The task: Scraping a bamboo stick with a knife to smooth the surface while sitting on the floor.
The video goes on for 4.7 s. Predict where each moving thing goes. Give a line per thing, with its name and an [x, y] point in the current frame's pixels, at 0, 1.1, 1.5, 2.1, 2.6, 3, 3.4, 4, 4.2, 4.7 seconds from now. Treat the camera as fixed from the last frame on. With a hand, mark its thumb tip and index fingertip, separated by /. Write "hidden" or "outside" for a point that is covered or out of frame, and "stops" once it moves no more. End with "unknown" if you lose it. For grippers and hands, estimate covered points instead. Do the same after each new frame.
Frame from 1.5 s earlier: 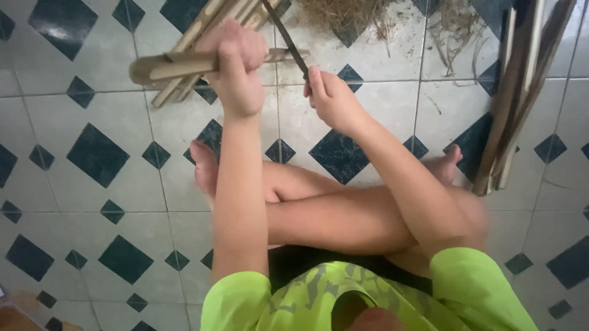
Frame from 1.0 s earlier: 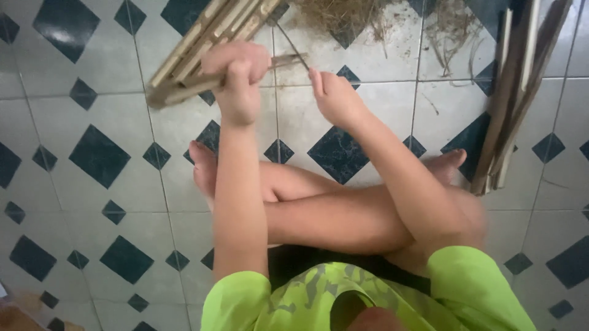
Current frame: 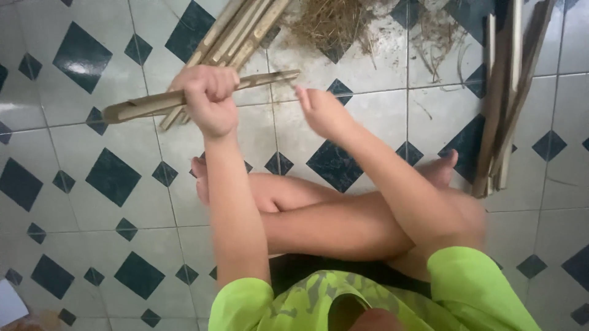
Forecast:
split bamboo stick: [198, 94] [197, 94] [195, 92] [221, 52] [241, 45] [229, 52] [221, 60] [219, 69] [226, 70] [222, 76]
knife with black handle: [287, 79] [308, 79] [310, 78] [305, 62] [296, 70] [292, 71] [279, 62] [292, 71] [290, 67] [277, 64]
left hand: [206, 67]/[207, 105] [209, 77]/[211, 101] [202, 72]/[211, 94] [237, 53]/[221, 36] [256, 48]/[263, 39] [248, 55]/[252, 46] [243, 57]/[246, 53] [240, 63]/[241, 59] [245, 64]/[248, 60] [240, 69]/[240, 66]
right hand: [301, 87]/[304, 111] [320, 88]/[331, 108] [320, 85]/[332, 104] [317, 68]/[320, 99] [308, 76]/[308, 107] [305, 83]/[310, 113] [296, 77]/[298, 108] [305, 86]/[313, 107] [305, 83]/[304, 96] [297, 79]/[307, 109]

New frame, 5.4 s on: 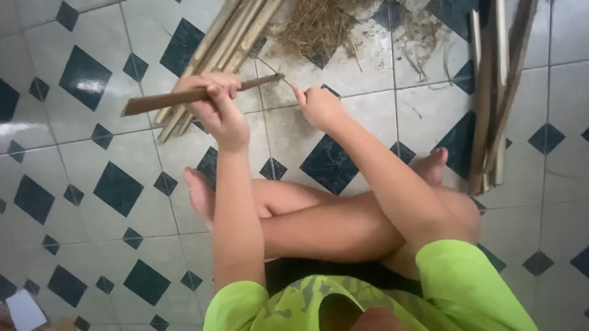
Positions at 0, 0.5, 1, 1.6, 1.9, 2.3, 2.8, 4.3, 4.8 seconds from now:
split bamboo stick: [201, 93] [173, 97] [162, 116] [148, 114] [195, 73] [138, 90] [134, 95] [151, 99] [158, 97]
knife with black handle: [283, 79] [282, 66] [298, 70] [332, 38] [328, 45] [326, 48] [329, 52] [328, 58] [326, 57]
left hand: [207, 86]/[214, 84] [166, 72]/[187, 88] [99, 126]/[118, 128] [131, 104]/[155, 111] [196, 65]/[202, 58] [137, 85]/[159, 86] [125, 87]/[155, 93] [154, 92]/[171, 86] [167, 90]/[174, 80]
right hand: [298, 84]/[310, 112] [294, 77]/[306, 100] [303, 82]/[314, 94] [334, 59]/[349, 71] [329, 63]/[342, 73] [327, 64]/[341, 73] [327, 65]/[342, 74] [325, 69]/[341, 75] [323, 68]/[339, 71]

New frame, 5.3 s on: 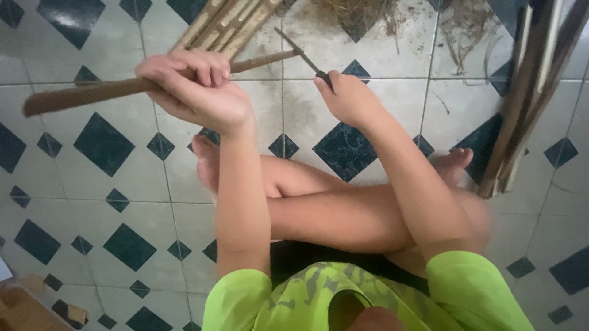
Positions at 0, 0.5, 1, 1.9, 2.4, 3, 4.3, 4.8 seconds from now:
split bamboo stick: [161, 82] [178, 72] [190, 64] [254, 35] [218, 69] [207, 70] [222, 81] [214, 71]
knife with black handle: [308, 61] [329, 50] [355, 21] [357, 27] [296, 57] [299, 62] [280, 69] [277, 63]
left hand: [154, 75]/[179, 73] [107, 93]/[151, 83] [108, 94]/[141, 79] [240, 19]/[237, 0] [217, 54]/[234, 62] [147, 57]/[185, 66] [139, 95]/[194, 99] [128, 80]/[186, 87]
right hand: [319, 81]/[334, 92] [335, 64]/[339, 78] [360, 37]/[346, 46] [362, 43]/[350, 56] [312, 91]/[318, 106] [316, 82]/[321, 104] [301, 90]/[312, 115] [300, 83]/[312, 108]

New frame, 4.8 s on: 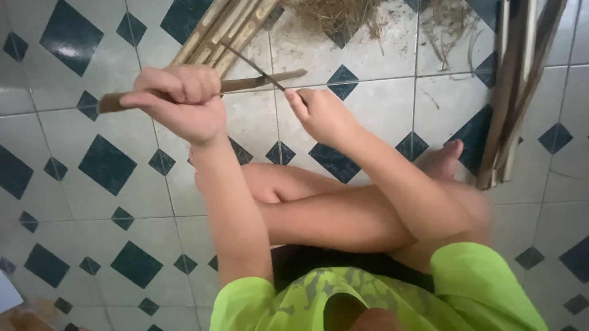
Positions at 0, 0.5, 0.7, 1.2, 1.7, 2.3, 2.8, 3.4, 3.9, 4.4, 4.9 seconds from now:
split bamboo stick: [202, 89] [203, 84] [205, 89] [207, 91] [213, 95] [213, 96] [216, 98] [210, 96] [201, 93] [205, 93] [201, 81]
knife with black handle: [265, 75] [270, 74] [278, 76] [263, 81] [268, 77] [293, 82] [292, 82] [293, 85] [314, 80] [316, 71] [316, 59]
left hand: [120, 104]/[177, 106] [127, 100]/[180, 93] [129, 106]/[183, 105] [138, 110]/[184, 110] [152, 94]/[188, 119] [184, 90]/[181, 117] [186, 88]/[187, 119] [164, 79]/[181, 114] [141, 78]/[166, 105] [141, 90]/[178, 96] [155, 92]/[170, 74]
right hand: [289, 93]/[302, 116] [291, 93]/[307, 119] [298, 92]/[313, 118] [291, 100]/[310, 126] [293, 91]/[307, 119] [310, 97]/[321, 119] [309, 95]/[321, 118] [306, 96]/[320, 117] [328, 93]/[341, 103] [331, 85]/[348, 103] [331, 76]/[344, 94]

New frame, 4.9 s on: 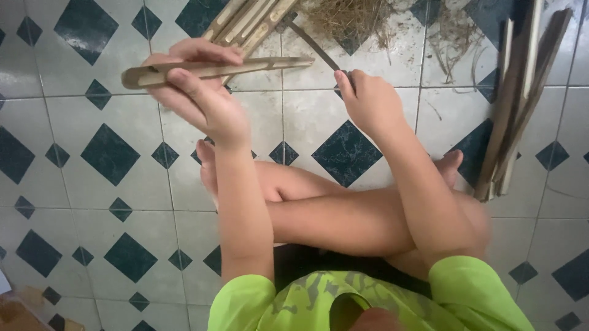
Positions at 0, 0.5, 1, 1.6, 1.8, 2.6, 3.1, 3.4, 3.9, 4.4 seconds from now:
split bamboo stick: [217, 69] [187, 88] [179, 87] [211, 89] [207, 89] [218, 98] [220, 97] [221, 97] [206, 92] [210, 93]
knife with black handle: [326, 57] [321, 72] [360, 60] [285, 80] [290, 77] [300, 84] [284, 78] [284, 76] [297, 85] [315, 79]
left hand: [171, 77]/[186, 61] [101, 99]/[87, 76] [98, 104]/[92, 81] [164, 93]/[194, 79] [149, 100]/[187, 85] [156, 117]/[203, 108] [158, 121]/[205, 109] [156, 121]/[206, 108] [126, 104]/[174, 97] [133, 114]/[183, 99]
right hand: [340, 75]/[351, 94] [336, 83]/[352, 98] [371, 72]/[390, 89] [307, 101]/[307, 115] [309, 95]/[317, 113] [308, 92]/[323, 117] [304, 97]/[313, 120] [304, 93]/[313, 118] [307, 92]/[321, 116] [326, 91]/[339, 112]

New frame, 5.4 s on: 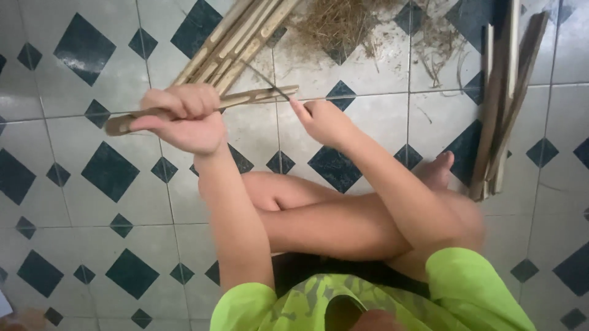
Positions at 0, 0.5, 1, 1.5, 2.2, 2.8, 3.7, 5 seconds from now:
knife with black handle: [276, 88] [280, 97] [265, 94] [271, 102] [277, 105] [277, 105] [281, 96] [277, 100]
left hand: [129, 131]/[178, 117] [133, 137]/[186, 123] [123, 136]/[173, 117] [107, 126]/[153, 115] [126, 129]/[172, 114] [133, 135]/[184, 119] [132, 140]/[187, 125] [128, 131]/[179, 116]
right hand: [293, 101]/[304, 126] [289, 106]/[304, 128] [285, 109]/[301, 132] [288, 112]/[305, 134] [293, 115]/[308, 131] [290, 113]/[298, 127] [289, 102]/[301, 124] [289, 104]/[301, 124]

